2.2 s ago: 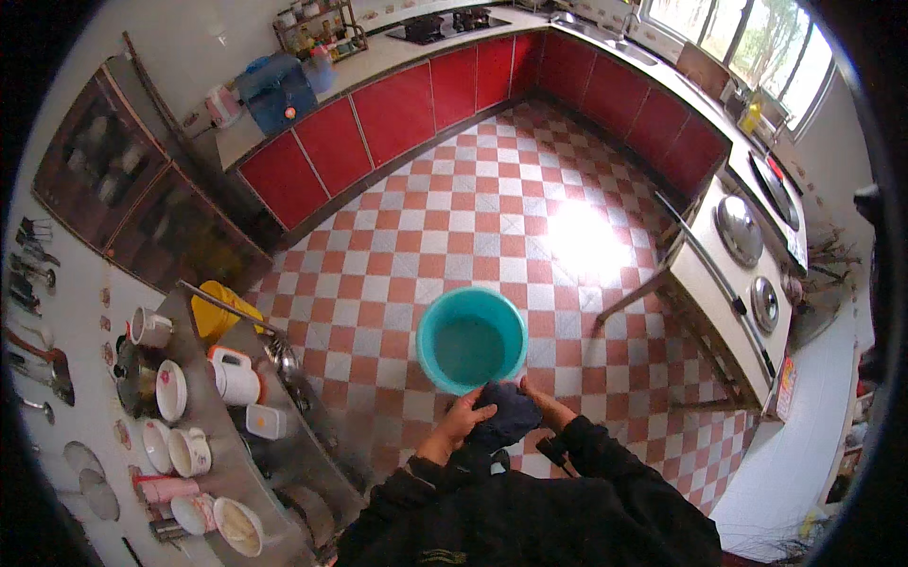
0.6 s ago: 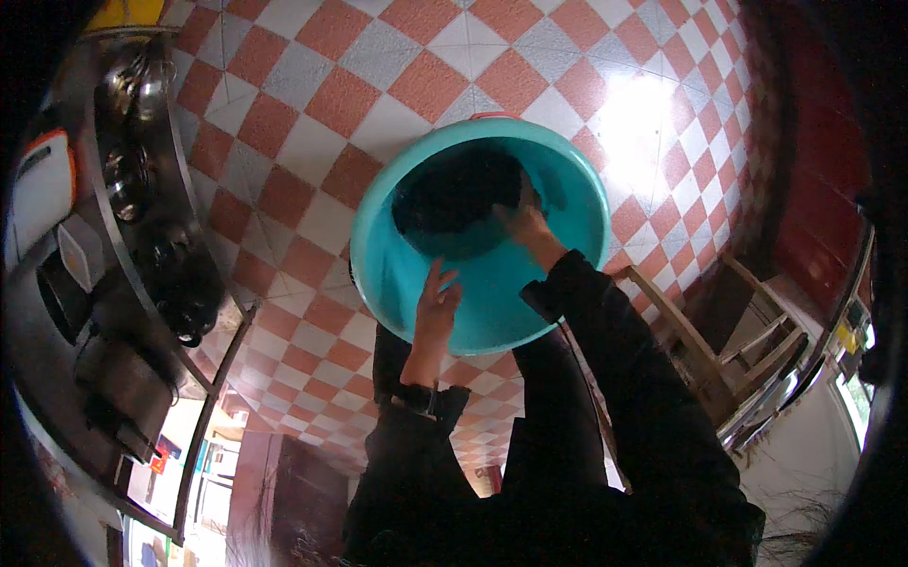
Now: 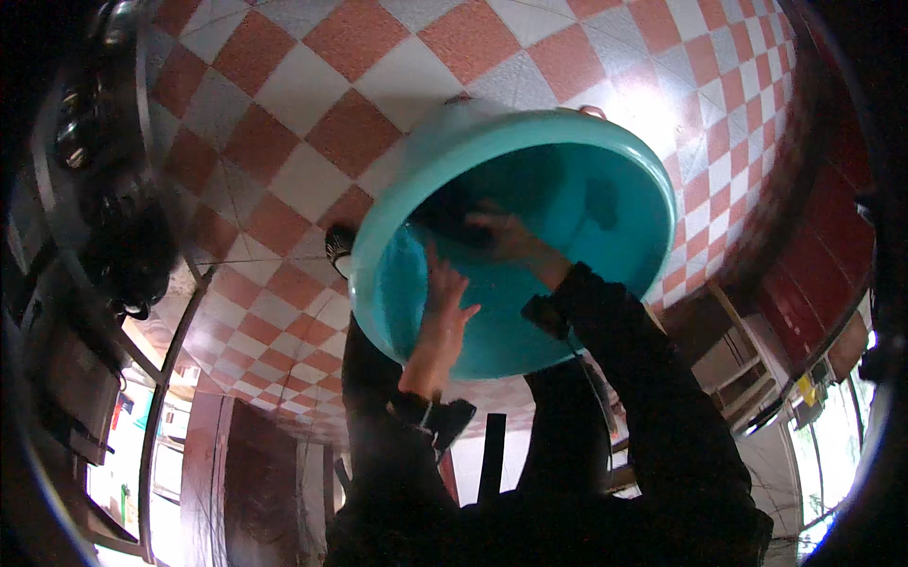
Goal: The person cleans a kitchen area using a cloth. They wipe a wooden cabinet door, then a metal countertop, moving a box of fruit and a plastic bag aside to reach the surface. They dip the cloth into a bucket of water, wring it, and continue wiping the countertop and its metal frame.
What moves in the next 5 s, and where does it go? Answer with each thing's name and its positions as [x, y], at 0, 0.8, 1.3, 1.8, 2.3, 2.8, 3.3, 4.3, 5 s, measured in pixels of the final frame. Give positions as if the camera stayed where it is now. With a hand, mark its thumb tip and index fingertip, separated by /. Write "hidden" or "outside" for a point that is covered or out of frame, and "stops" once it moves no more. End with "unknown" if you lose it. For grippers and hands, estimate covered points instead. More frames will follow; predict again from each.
dark blue cloth: [461, 215] [503, 203] [467, 275] [499, 200] [455, 275] [530, 335] [545, 341] [579, 463] [542, 327]
left hand: [448, 269]/[433, 251] [454, 249]/[428, 227] [443, 243]/[459, 232] [444, 242]/[424, 225] [430, 243]/[472, 246] [498, 320]/[522, 306] [556, 419]/[524, 277] [578, 498]/[574, 423] [538, 378]/[540, 333]
right hand: [472, 250]/[462, 220] [521, 181]/[527, 160] [466, 348]/[453, 325] [522, 189]/[521, 170] [476, 358]/[471, 329] [595, 297]/[533, 258] [547, 305]/[540, 266] [601, 467]/[618, 419] [523, 337]/[550, 288]

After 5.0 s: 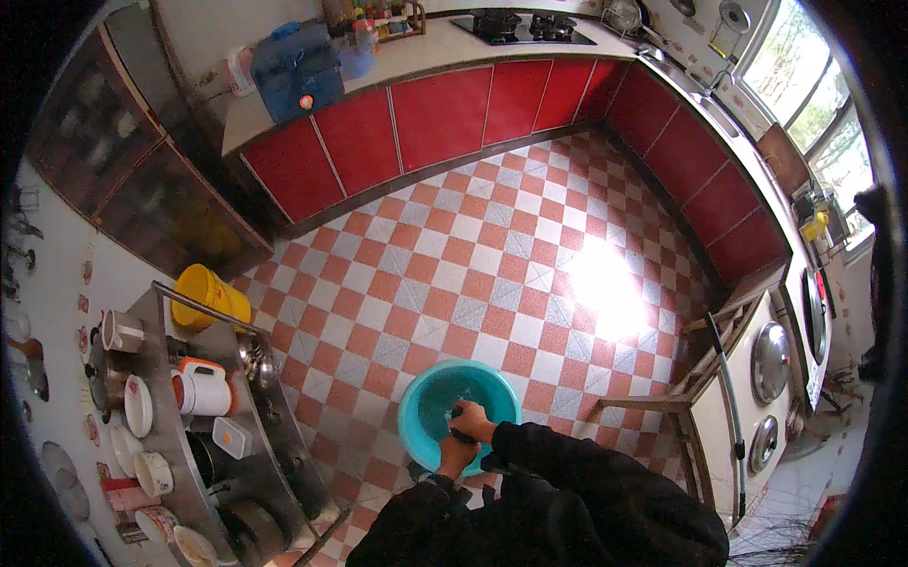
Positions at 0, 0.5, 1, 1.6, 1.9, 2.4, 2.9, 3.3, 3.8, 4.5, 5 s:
dark blue cloth: [460, 424] [452, 432] [445, 436] [468, 425] [469, 435] [465, 443] [454, 453] [441, 467] [406, 532] outside outside
left hand: [481, 445]/[471, 431] [431, 431]/[452, 422] [415, 418]/[421, 409] [496, 468]/[496, 461] [498, 480]/[501, 472] [490, 486]/[492, 480] [440, 445]/[438, 442] [402, 453]/[420, 446] [368, 550]/[381, 535] outside outside
right hand: [444, 424]/[453, 412] [441, 415]/[443, 406] [441, 433]/[435, 413] [456, 433]/[451, 433] [456, 447]/[462, 448] [458, 459]/[471, 456] [451, 426]/[452, 426] [469, 476]/[462, 446] [436, 510]/[416, 498] outside outside

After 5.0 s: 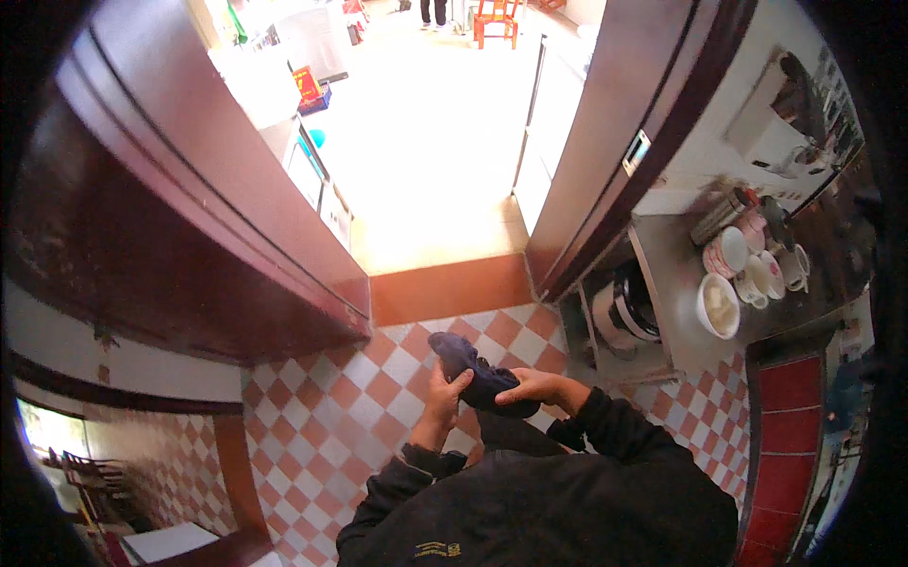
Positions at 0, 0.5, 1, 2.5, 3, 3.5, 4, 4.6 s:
dark blue cloth: [482, 380] [444, 239] [444, 150] [573, 167] [584, 176] [585, 178] [589, 188] [592, 182]
left hand: [469, 369]/[455, 347] [417, 238]/[420, 242] [432, 154]/[434, 153] [549, 96]/[545, 92] stops
right hand: [497, 398]/[488, 394] [454, 218]/[444, 222] [446, 127]/[439, 134] [558, 171]/[568, 173] [568, 179]/[579, 181] [586, 175]/[594, 179] [596, 181]/[604, 188] [599, 179]/[605, 181]

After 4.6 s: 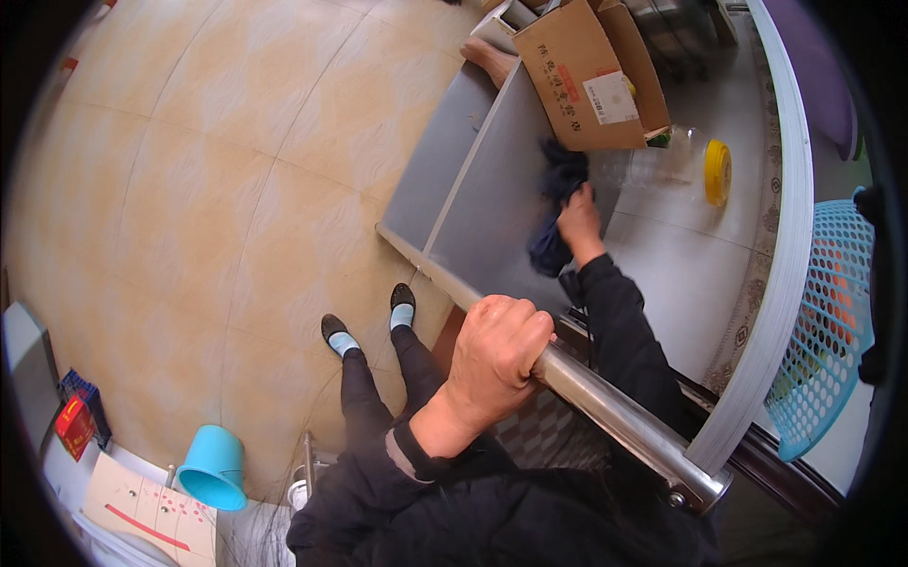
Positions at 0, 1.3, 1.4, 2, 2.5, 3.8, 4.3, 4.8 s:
dark blue cloth: [555, 210] [535, 220] [537, 215] [531, 223] [507, 262] [532, 223] stops
left hand: [554, 338]/[537, 339] [549, 338]/[533, 335] [548, 339]/[532, 336] [542, 352]/[529, 345] [537, 356]/[528, 346] stops
right hand: [566, 199]/[571, 192] [516, 240]/[536, 230] [519, 229]/[539, 220] [519, 235]/[536, 223] [504, 285]/[515, 266] [523, 213]/[541, 208] stops

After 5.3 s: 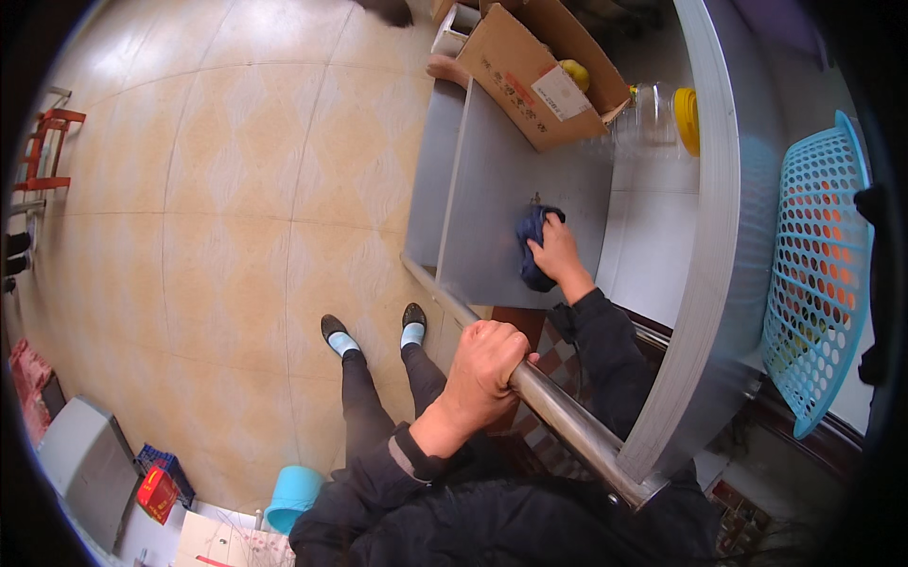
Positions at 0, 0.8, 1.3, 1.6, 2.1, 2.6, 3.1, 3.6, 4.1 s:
dark blue cloth: [535, 242] [549, 219] [551, 232] [547, 235] [547, 239] [529, 258] [538, 261] [539, 262] [532, 263]
right hand: [531, 240]/[543, 221] [531, 218]/[538, 199] [535, 225]/[541, 203] [541, 220]/[543, 198] [545, 219]/[554, 200] [523, 249]/[528, 228] [538, 242]/[544, 225] [536, 240]/[545, 220] [528, 247]/[533, 225]

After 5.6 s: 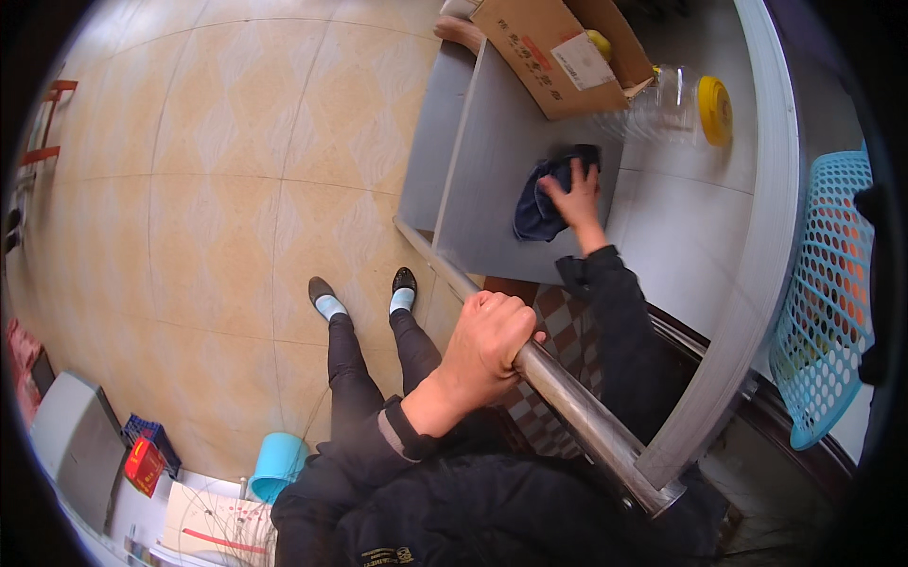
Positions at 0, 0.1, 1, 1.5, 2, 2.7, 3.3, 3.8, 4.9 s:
dark blue cloth: [550, 193] [551, 189] [545, 190] [523, 234] [568, 210] [439, 308] [262, 234] [445, 155] [499, 196]
left hand: [543, 338]/[527, 335] [541, 338]/[525, 336] [546, 331]/[529, 326] [544, 331]/[530, 326] [540, 306]/[525, 303] [375, 310]/[365, 273] [240, 214]/[243, 194] [291, 130]/[303, 118] [448, 134]/[453, 116]
right hand: [563, 173]/[590, 156] [535, 184]/[563, 161] [543, 172]/[559, 157] [515, 252]/[522, 223] [568, 190]/[593, 180] [432, 309]/[428, 279] [269, 248]/[253, 211] [463, 157]/[475, 154] [502, 195]/[520, 192]

